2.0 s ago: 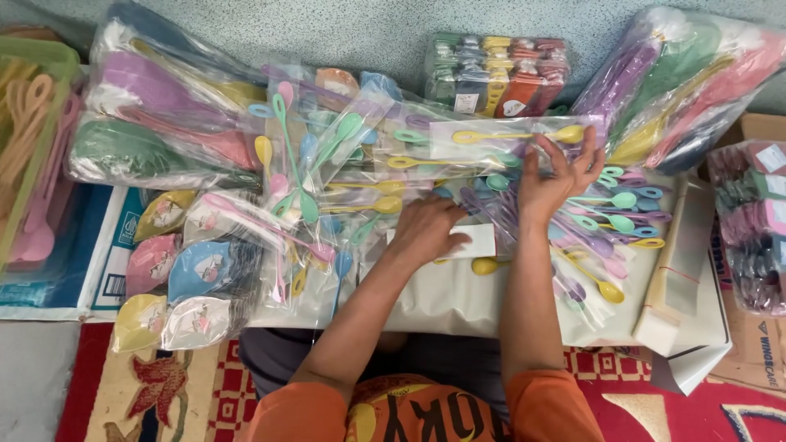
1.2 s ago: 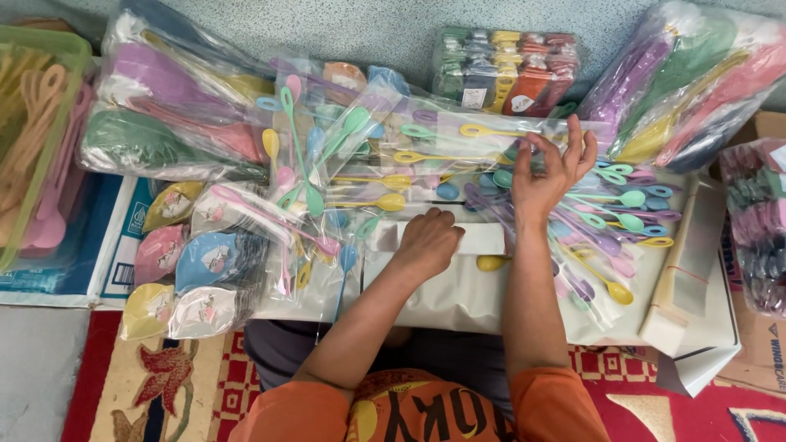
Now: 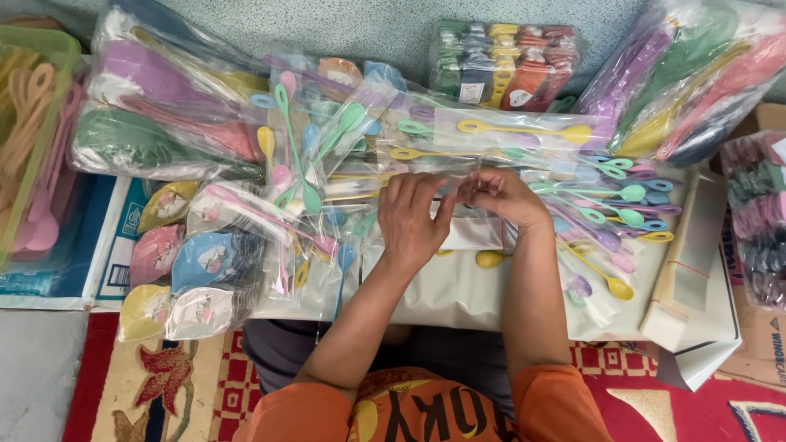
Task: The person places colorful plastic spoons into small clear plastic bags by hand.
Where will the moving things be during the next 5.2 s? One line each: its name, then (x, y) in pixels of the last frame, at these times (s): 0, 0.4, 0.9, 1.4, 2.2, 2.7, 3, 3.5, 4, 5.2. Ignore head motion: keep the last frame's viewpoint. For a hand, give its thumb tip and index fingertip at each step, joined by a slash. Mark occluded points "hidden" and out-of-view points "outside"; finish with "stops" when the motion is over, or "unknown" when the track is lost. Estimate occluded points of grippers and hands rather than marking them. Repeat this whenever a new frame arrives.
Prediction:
narrow clear plastic bag: (479, 209) (490, 202) (477, 192) (474, 185) (451, 167) (436, 178) (418, 176) (422, 185) (418, 183) (411, 184)
left hand: (452, 190)/(449, 182) (471, 249)/(471, 223) (489, 217)/(460, 165) (457, 211)/(438, 214) (406, 167)/(405, 153) (498, 187)/(494, 161) (470, 178)/(477, 172) (480, 190)/(481, 174) (456, 189)/(464, 185) (455, 189)/(463, 186)
right hand: (459, 204)/(457, 188) (481, 168)/(469, 164) (493, 166)/(493, 153) (528, 148)/(535, 137) (512, 147)/(519, 144) (495, 153)/(504, 142) (485, 157)/(497, 153) (472, 172)/(480, 160) (467, 169)/(482, 174) (471, 168)/(481, 168)

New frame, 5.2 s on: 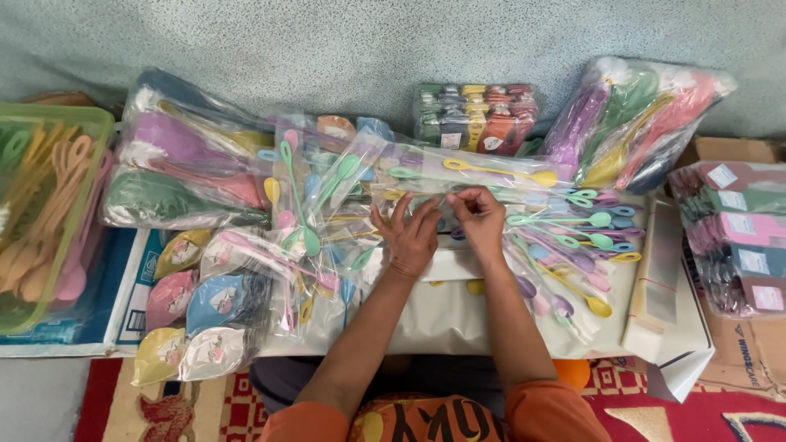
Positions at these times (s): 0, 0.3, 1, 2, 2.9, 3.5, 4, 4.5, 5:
left hand: (434, 214)/(441, 211) (434, 215)/(439, 214) (432, 215)/(435, 213) (450, 226)/(452, 207) (449, 224)/(450, 204) (456, 228)/(444, 196) (443, 218)/(444, 214) (440, 223)/(441, 221) (432, 219)/(439, 215)
right hand: (449, 195)/(458, 194) (450, 220)/(454, 199) (458, 206)/(457, 199) (457, 212)/(463, 205) (452, 216)/(461, 209) (455, 216)/(460, 206) (463, 202)/(466, 195) (444, 232)/(442, 219) (442, 217)/(447, 208)

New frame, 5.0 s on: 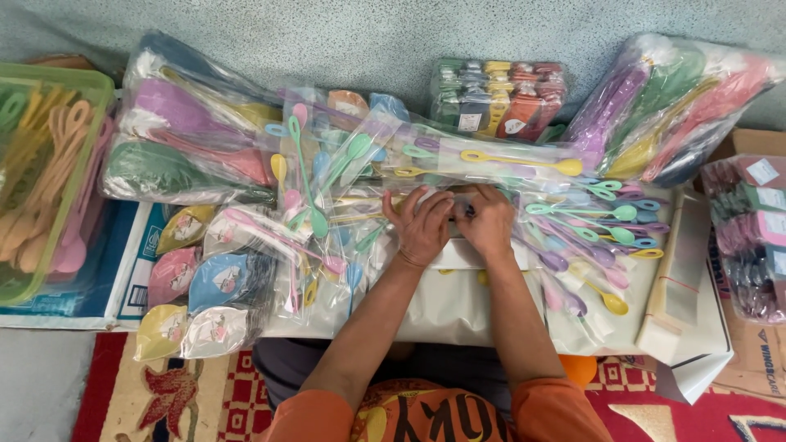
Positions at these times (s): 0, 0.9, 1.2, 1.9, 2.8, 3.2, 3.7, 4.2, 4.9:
yellow spoon in clear bag: (522, 161) (522, 161) (514, 189) (520, 234) stops
narrow clear plastic bag: (403, 203) (403, 202) (404, 202) (402, 200) (412, 199) (412, 200) (415, 205) (386, 200) (389, 200)
blue long-handled spoon: hidden (473, 191) (474, 192) (480, 190) (500, 188) (500, 187) (526, 199) (528, 176) (522, 176)
left hand: (446, 206)/(454, 202) (448, 205)/(454, 200) (450, 205)/(455, 198) (449, 204)/(453, 200) (462, 206)/(466, 199) (465, 208)/(462, 202) (466, 200)/(469, 188) (439, 185)/(440, 187) (434, 198)/(446, 189)
right hand: (455, 204)/(461, 194) (491, 182)/(478, 178) (490, 184)/(465, 188) (469, 191)/(462, 197) (473, 203)/(474, 190) (473, 202)/(476, 188) (486, 194)/(493, 183) (519, 180)/(522, 167) (518, 178)/(511, 169)

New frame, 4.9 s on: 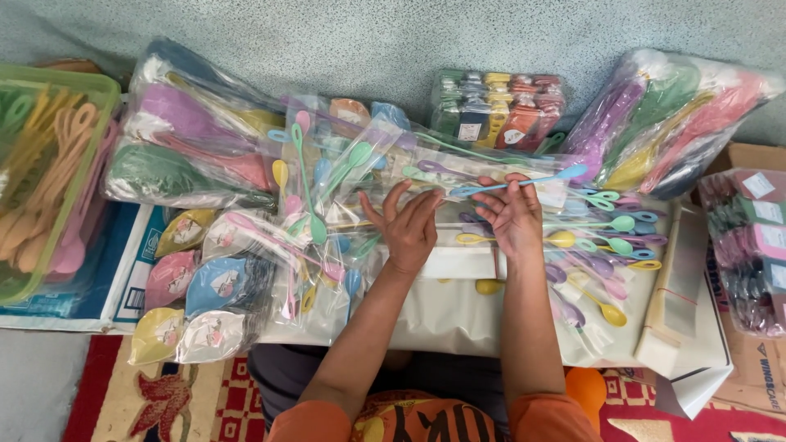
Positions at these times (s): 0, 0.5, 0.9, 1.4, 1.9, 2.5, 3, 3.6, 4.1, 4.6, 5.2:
narrow clear plastic bag: (388, 204) (387, 209) (391, 210) (388, 208) (391, 209) (401, 221) (394, 201) (399, 196) (398, 198) (392, 200) (382, 196)
blue long-handled spoon: (518, 183) (516, 185) (516, 185) (527, 184) (549, 173) (605, 193) (569, 141) (508, 201) (500, 202) (502, 202) (523, 178)
left hand: (432, 203)/(444, 193) (439, 208)/(440, 209) (445, 209)/(448, 204) (438, 196)/(441, 198) (448, 197)/(454, 195) (470, 210)/(472, 204) (456, 184)/(456, 194) (452, 185)/(457, 185) (451, 196)/(455, 185) (442, 196)/(443, 191) (437, 192)/(435, 184)
right hand: (514, 185)/(508, 176) (517, 184)/(515, 179) (513, 186)/(512, 179) (530, 183)/(525, 179) (508, 188)/(522, 174) (524, 209)/(539, 191) (519, 153)/(516, 146) (462, 184)/(476, 172) (459, 191)/(474, 175) (456, 192)/(472, 178) (504, 174)/(497, 156)

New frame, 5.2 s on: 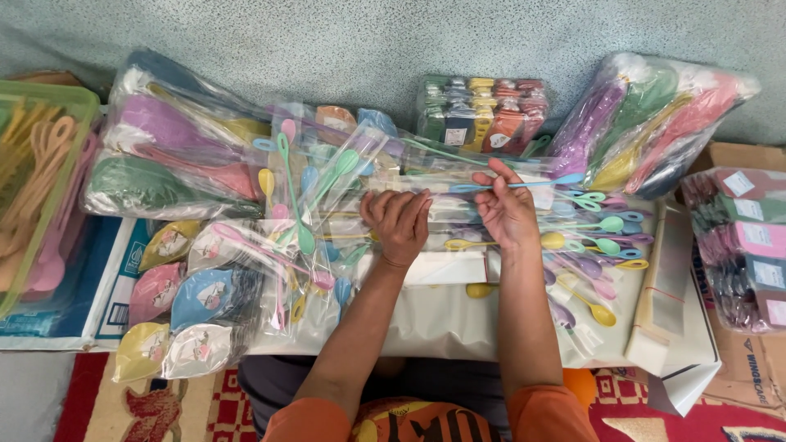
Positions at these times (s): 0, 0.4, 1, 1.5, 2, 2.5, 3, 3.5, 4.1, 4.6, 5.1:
narrow clear plastic bag: (375, 206) (378, 206) (380, 209) (379, 211) (384, 211) (386, 207) (385, 208) (397, 206) (434, 195) stops
blue long-handled spoon: (516, 185) (507, 187) (508, 187) (506, 177) (503, 182) (491, 181) (470, 190) (416, 199) (437, 194) (441, 192) (428, 196)
left hand: (430, 201)/(428, 194) (431, 202)/(431, 197) (438, 206)/(435, 196) (437, 209)/(432, 189) (435, 207)/(440, 203) (434, 196)/(442, 194) (437, 194)/(442, 194) (447, 190)/(450, 185) (432, 196)/(437, 179) (425, 196)/(432, 185) (425, 201)/(426, 186)
right hand: (496, 182)/(490, 163) (476, 185)/(468, 170) (456, 190)/(445, 187) (459, 188)/(458, 183) (449, 194)/(452, 188) (488, 180)/(511, 158) (513, 174)/(523, 171) (452, 198)/(468, 170) (475, 187)/(495, 171) (484, 182)/(500, 170) (478, 188)/(487, 179)

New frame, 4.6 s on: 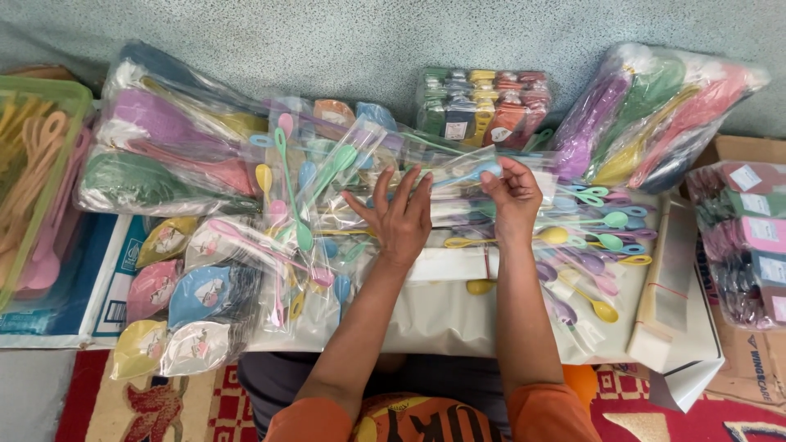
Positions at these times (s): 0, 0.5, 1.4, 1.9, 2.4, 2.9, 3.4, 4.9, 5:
narrow clear plastic bag: (436, 184) (435, 186) (447, 186) (459, 171) (469, 171) stops
blue long-handled spoon: (442, 183) (428, 187) (431, 187) (441, 175) (453, 171) (456, 170) stops
narrow clear plastic bag: hidden hidden hidden hidden (452, 261) (452, 261) (446, 258) (443, 207) (441, 202)
left hand: (425, 187)/(433, 176) (426, 192)/(427, 176) (422, 185)/(425, 181) (442, 200)/(434, 187) (437, 220)/(446, 196) (441, 206)/(436, 197) (441, 236)/(448, 226) (427, 213)/(431, 204) (421, 202)/(425, 195)
right hand: (485, 173)/(502, 161) (479, 179)/(488, 170) (482, 177)/(501, 176) (515, 166)/(536, 161) (501, 168)/(512, 155) (473, 199)/(471, 161) (459, 213)/(475, 157) (458, 176)/(472, 163) (447, 184)/(462, 179)

